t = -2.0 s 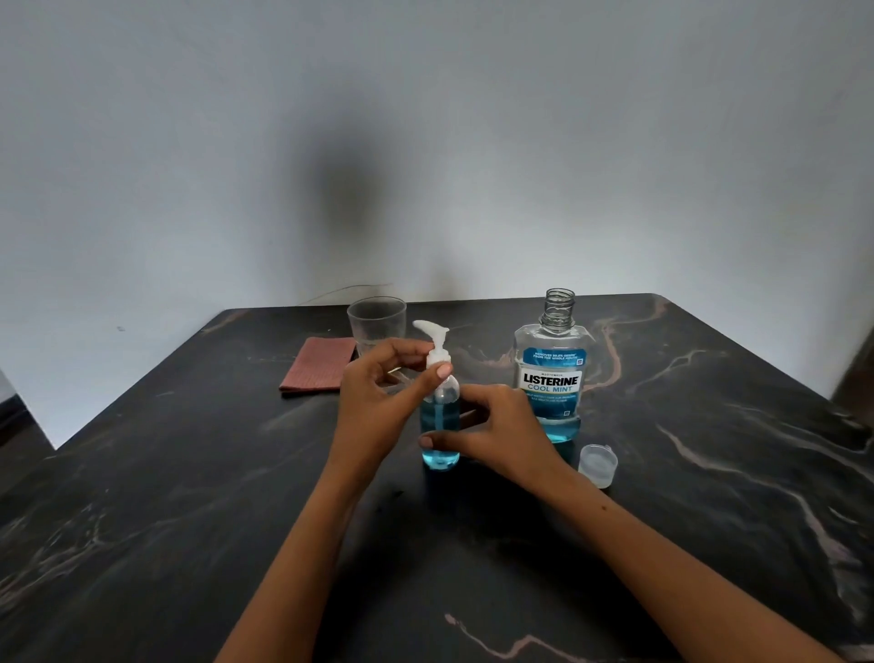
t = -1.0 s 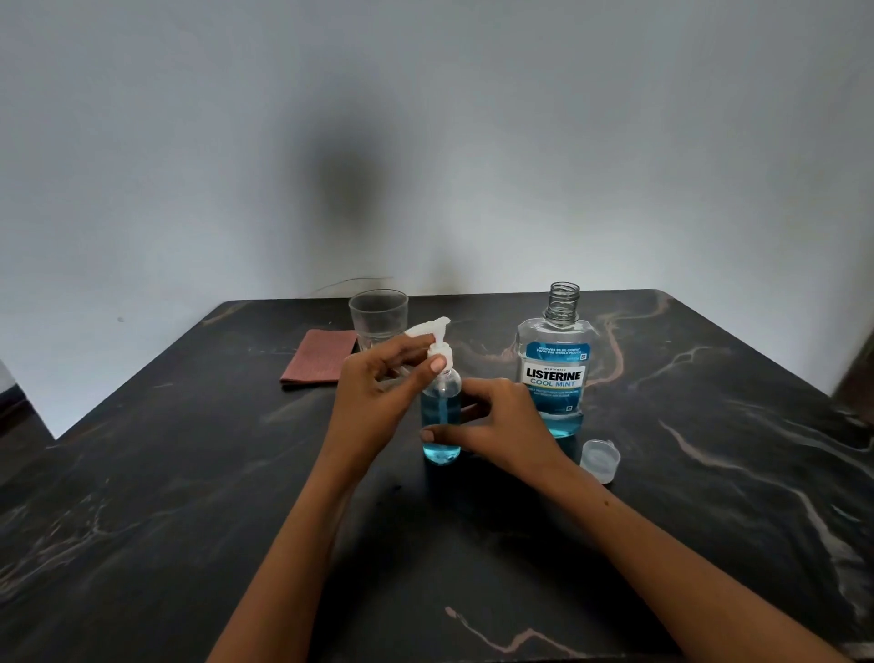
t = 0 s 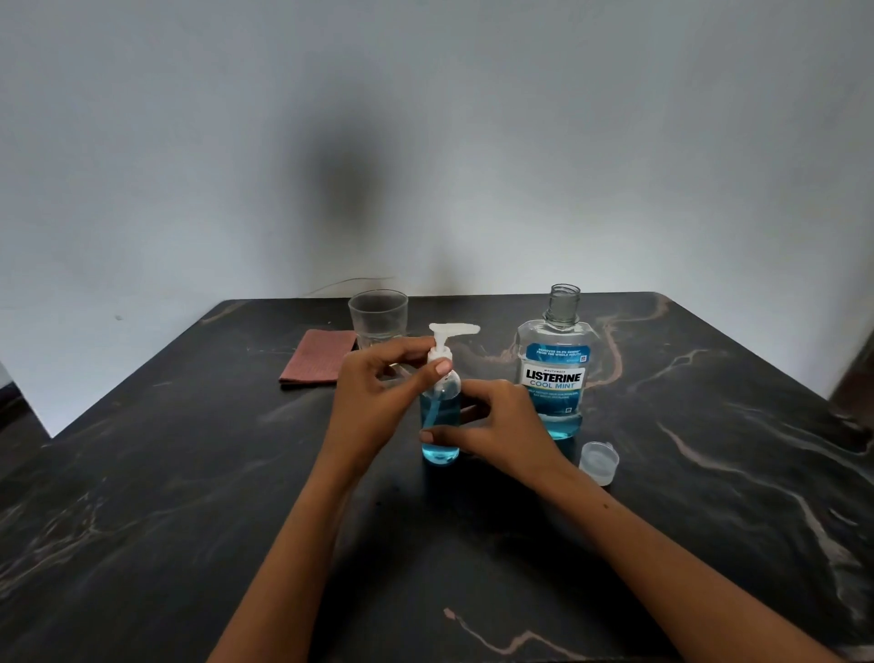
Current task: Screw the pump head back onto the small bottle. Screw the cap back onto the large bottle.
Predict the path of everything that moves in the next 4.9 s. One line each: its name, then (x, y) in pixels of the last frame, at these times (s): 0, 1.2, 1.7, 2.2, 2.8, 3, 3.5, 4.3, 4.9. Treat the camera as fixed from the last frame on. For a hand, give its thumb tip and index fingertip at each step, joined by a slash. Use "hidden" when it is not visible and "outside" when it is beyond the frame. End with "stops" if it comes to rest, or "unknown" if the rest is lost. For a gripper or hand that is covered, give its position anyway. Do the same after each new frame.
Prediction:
translucent plastic cap: (598, 462) (598, 462) (598, 462) (598, 462) (599, 452) (619, 370) (583, 289) (571, 293) (573, 300)
left hand: (445, 359)/(439, 335) (454, 371)/(435, 339) (437, 366)/(429, 339) (478, 425)/(464, 410) (562, 356)/(535, 313) (548, 348)/(538, 318) (543, 347)/(535, 319) (551, 348)/(544, 321) (554, 348)/(542, 320)
right hand: (419, 432)/(429, 393) (419, 432)/(428, 393) (407, 435)/(424, 395) (530, 453)/(536, 427) (583, 468)/(604, 440) (607, 394)/(620, 363) (598, 300)/(567, 275) (552, 316)/(569, 289) (564, 290)/(569, 282)

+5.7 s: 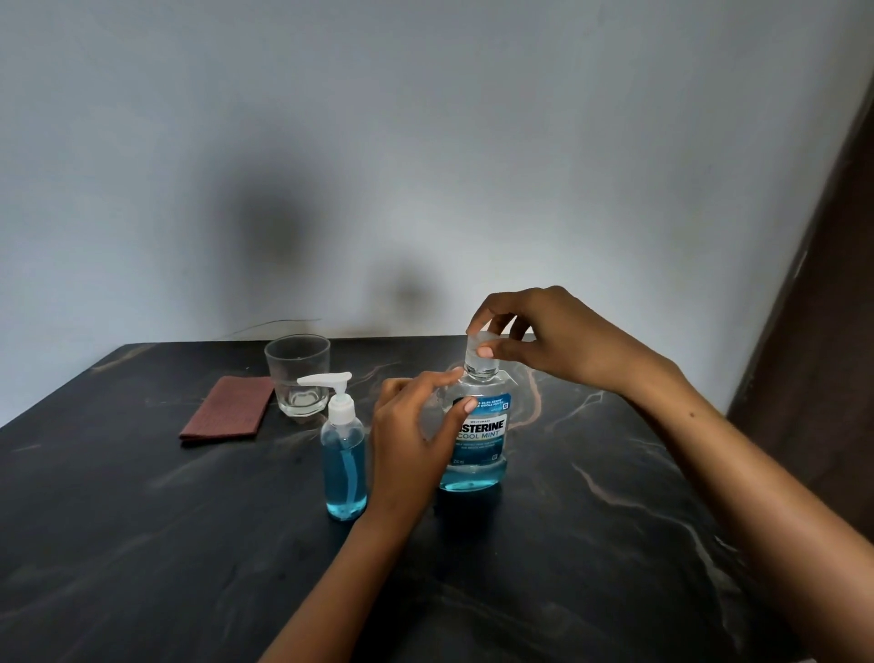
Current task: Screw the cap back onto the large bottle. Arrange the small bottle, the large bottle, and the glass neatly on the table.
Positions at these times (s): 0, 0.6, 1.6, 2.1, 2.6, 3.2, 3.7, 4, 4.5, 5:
white pump head with tube: (340, 403) (340, 403) (340, 403) (340, 403) (340, 403) (340, 403) (340, 403) (260, 438) (401, 462) (435, 434)
small clear bottle of blue liquid: (344, 468) (344, 468) (344, 468) (344, 468) (344, 468) (344, 468) (344, 468) (270, 510) (391, 536) (428, 505)
clear drinking glass: (299, 376) (299, 376) (299, 376) (299, 376) (297, 374) (313, 413) (332, 466) (318, 472) (318, 472) (334, 465)
left hand: (466, 398)/(453, 369) (479, 393)/(465, 372) (364, 458)/(328, 427) (258, 468)/(208, 449) (257, 470)/(213, 453) (253, 471)/(209, 454) (253, 471)/(212, 450) (284, 518)/(245, 494) (406, 560)/(376, 502) (365, 492)/(316, 410)
right hand: (476, 348)/(467, 333) (504, 407)/(511, 406) (389, 479)/(406, 482) (316, 432)/(356, 399) (272, 386)/(341, 352) (289, 438)/(347, 385) (320, 516)/(368, 420) (347, 511)/(390, 435) (360, 536)/(384, 461) (401, 492)/(438, 392)

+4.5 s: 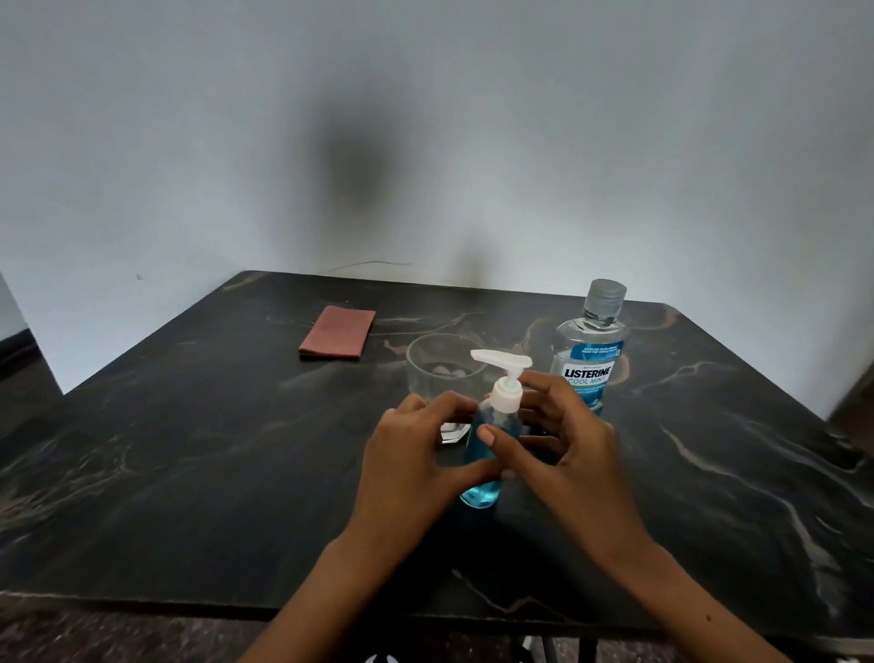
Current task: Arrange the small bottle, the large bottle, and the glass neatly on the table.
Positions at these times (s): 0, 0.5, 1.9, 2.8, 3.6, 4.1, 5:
white pump head with tube: (508, 390) (540, 369) (510, 358) (504, 368) (505, 376) (508, 369) (513, 369)
small clear bottle of blue liquid: (489, 454) (524, 432) (526, 425) (539, 438) (546, 445) stops
clear drinking glass: (445, 380) (445, 385) (443, 405) stops
left hand: (515, 468)/(485, 419) (472, 411)/(424, 338) (461, 432)/(431, 345) stops
right hand: (483, 438)/(506, 380) (514, 412)/(557, 327) (498, 428)/(491, 325) (507, 435)/(484, 336) (505, 437)/(482, 352) (503, 432)/(479, 345) (509, 434)/(484, 338)

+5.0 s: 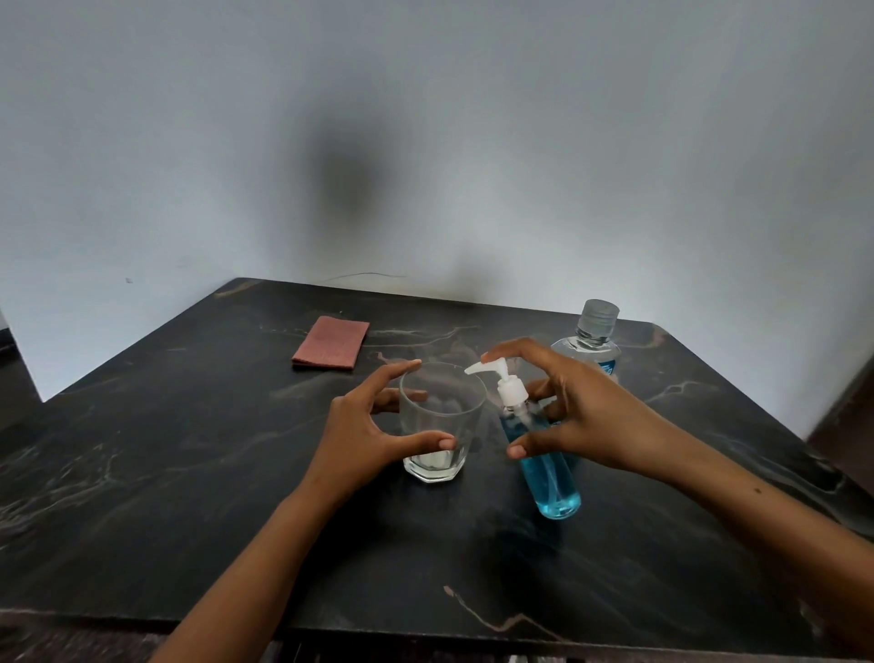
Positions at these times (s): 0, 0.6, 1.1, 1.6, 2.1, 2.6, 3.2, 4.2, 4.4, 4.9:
white pump head with tube: (509, 387) (530, 376) (531, 382) (483, 333) (466, 294) stops
small clear bottle of blue liquid: (541, 461) (526, 451) (514, 445) (473, 389) (458, 341) (459, 335) stops
translucent plastic cap: (598, 319) (598, 319) (598, 319) (598, 319) (598, 319) (598, 319) (598, 319) (548, 284) (534, 273) (530, 270)
large Listerine bottle: (589, 362) (589, 362) (589, 362) (589, 362) (589, 362) (589, 362) (589, 362) (538, 339) (524, 325) (520, 320)
clear drinking glass: (440, 422) (438, 421) (438, 420) (404, 370) (403, 332) stops
left hand: (454, 447)/(428, 360) (455, 444)/(426, 359) (450, 449)/(425, 362) (415, 387)/(390, 326) (416, 341)/(388, 298) (418, 351)/(376, 293) (419, 378)/(403, 353) (407, 376)/(395, 358) stops
right hand: (504, 451)/(482, 356) (504, 442)/(518, 332) (493, 438)/(530, 371) (453, 372)/(481, 342) (441, 329)/(464, 311) (440, 324)/(467, 309) (487, 432)/(501, 409) (498, 372)/(550, 348) (489, 357)/(538, 339) (484, 351)/(537, 339)

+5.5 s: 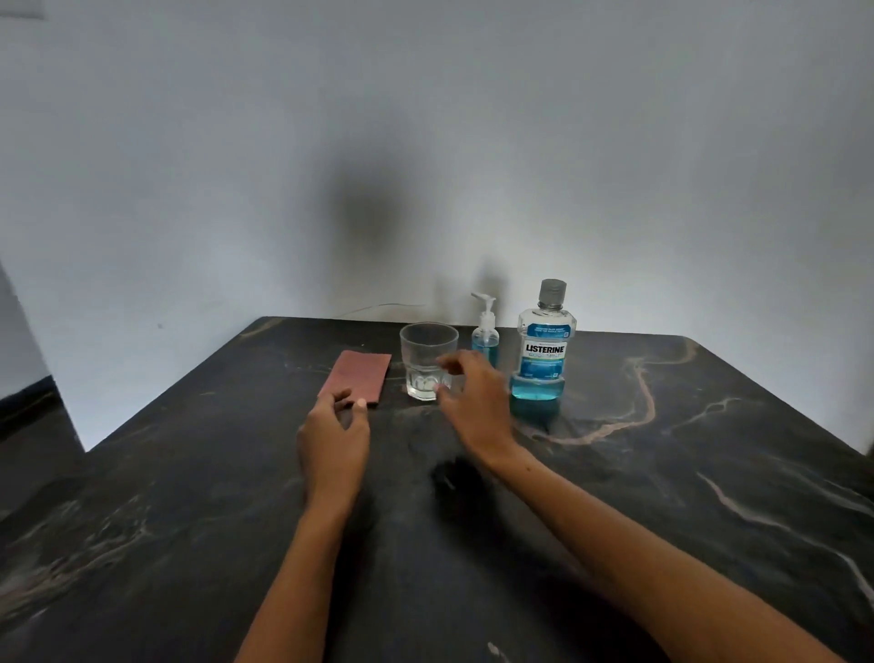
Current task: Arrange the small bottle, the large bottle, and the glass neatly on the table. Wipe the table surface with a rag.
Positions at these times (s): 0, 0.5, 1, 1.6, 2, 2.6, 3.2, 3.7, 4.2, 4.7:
folded pink rag: (356, 376) (351, 374) (359, 354) (547, 518) (492, 465) (571, 480) (445, 459) (436, 490) (436, 531) (612, 529)
left hand: (356, 398)/(347, 385) (339, 403)/(341, 393) (341, 400)/(338, 390) (392, 512)/(383, 477) (386, 509)/(382, 474) (384, 513)/(382, 475) (382, 512)/(384, 507) (359, 494)/(365, 486) (359, 507)/(363, 484) (362, 516)/(361, 489)
right hand: (437, 384)/(441, 359) (350, 398)/(351, 398) (388, 349)/(383, 349) (583, 540)/(564, 512) (477, 481)/(477, 442) (593, 506)/(565, 471) (431, 482)/(421, 451) (426, 509)/(405, 468) (452, 543)/(419, 530) (621, 538)/(592, 521)

